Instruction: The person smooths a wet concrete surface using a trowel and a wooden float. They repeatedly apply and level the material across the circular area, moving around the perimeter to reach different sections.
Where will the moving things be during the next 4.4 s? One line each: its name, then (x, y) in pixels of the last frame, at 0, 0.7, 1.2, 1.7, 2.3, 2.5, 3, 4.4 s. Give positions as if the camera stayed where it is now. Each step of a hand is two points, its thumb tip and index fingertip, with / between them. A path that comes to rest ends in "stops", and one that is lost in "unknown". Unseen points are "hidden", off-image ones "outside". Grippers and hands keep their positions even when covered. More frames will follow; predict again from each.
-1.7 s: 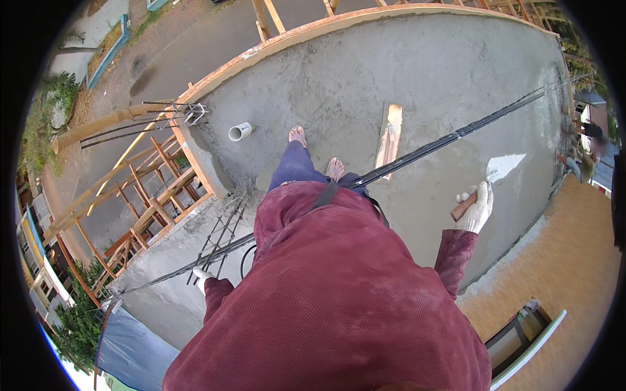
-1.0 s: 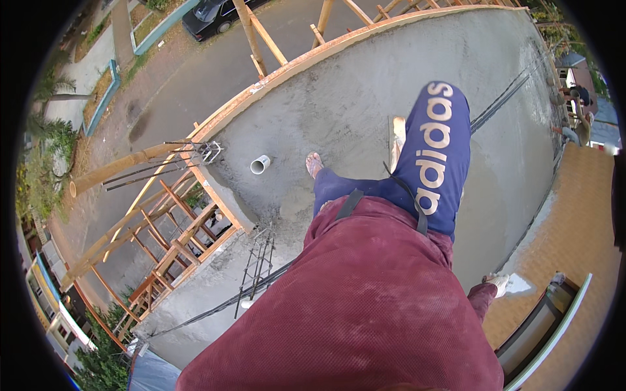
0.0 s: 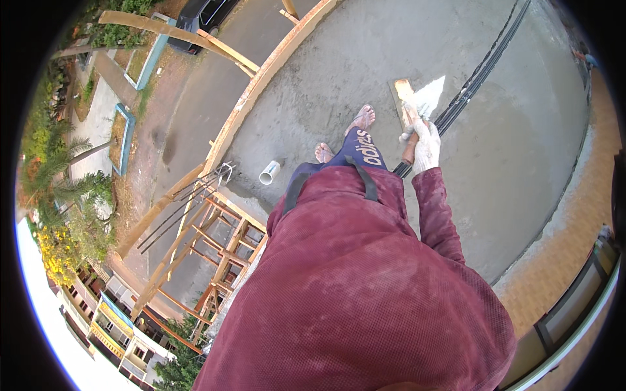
pointed steel trowel: (423, 112) (370, 98) (341, 74) (292, 95) (314, 86) (315, 70) (325, 59) (325, 45)
left hand: (243, 269)/(249, 271) (362, 128)/(355, 135) (279, 66)/(270, 63) (279, 52)/(275, 43) stops
right hand: (418, 120)/(416, 119) (376, 103)/(371, 112) (346, 76)/(350, 79) (296, 101)/(300, 103) (324, 87)/(328, 85) (326, 74)/(329, 72) (334, 61)/(337, 61) (328, 49)/(334, 52)

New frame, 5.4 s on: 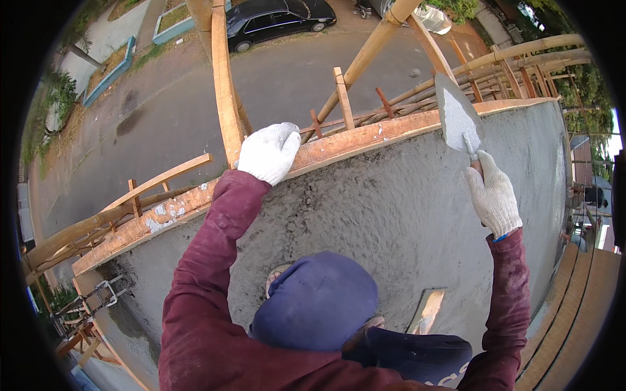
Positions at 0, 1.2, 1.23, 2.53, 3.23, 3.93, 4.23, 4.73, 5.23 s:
pointed steel trowel: (466, 135) (305, 48) (312, 51) (307, 50) (310, 52) (321, 53) (328, 54) (330, 55) (314, 47)
long wooden float: (424, 318) (414, 328) (413, 331) (468, 282) (476, 276) (439, 313) (465, 308) (468, 303) (466, 312)
left hand: (295, 136)/(292, 133) (325, 70)/(307, 64) (327, 71)/(307, 63) (321, 78)/(292, 66) (323, 83)/(296, 71) (327, 87)/(299, 71) (333, 88)/(311, 76) (335, 89)/(311, 84) (321, 87)/(296, 74)
right hand: (474, 169)/(478, 152) (405, 339)/(423, 339) (402, 340)/(420, 340) (459, 287)/(472, 280) (471, 275)/(482, 272) (425, 321)/(444, 317) (459, 310)/(469, 310) (461, 305)/(473, 303) (461, 315)/(472, 318)

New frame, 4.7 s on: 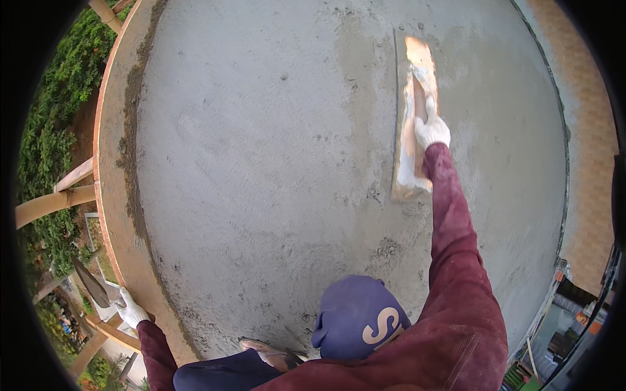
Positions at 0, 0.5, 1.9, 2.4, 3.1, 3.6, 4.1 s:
pointed steel trowel: (102, 295) (101, 299) (103, 293) (107, 296) (117, 289) (114, 288) (120, 295)
long wooden float: (417, 115) (431, 125) (328, 95) (289, 87) (174, 211) (163, 176) (172, 194)
left hand: (120, 289)/(123, 296) (122, 293)/(121, 298) (123, 289)/(124, 297) (128, 289)/(128, 295) (135, 285)/(133, 291) (134, 290)/(132, 290) (134, 292)/(133, 295)
right hand: (418, 122)/(427, 97) (434, 130)/(452, 111) (337, 97)/(338, 70) (288, 86)/(293, 60) (168, 218)/(161, 181) (146, 170)/(149, 132) (150, 183)/(149, 149)

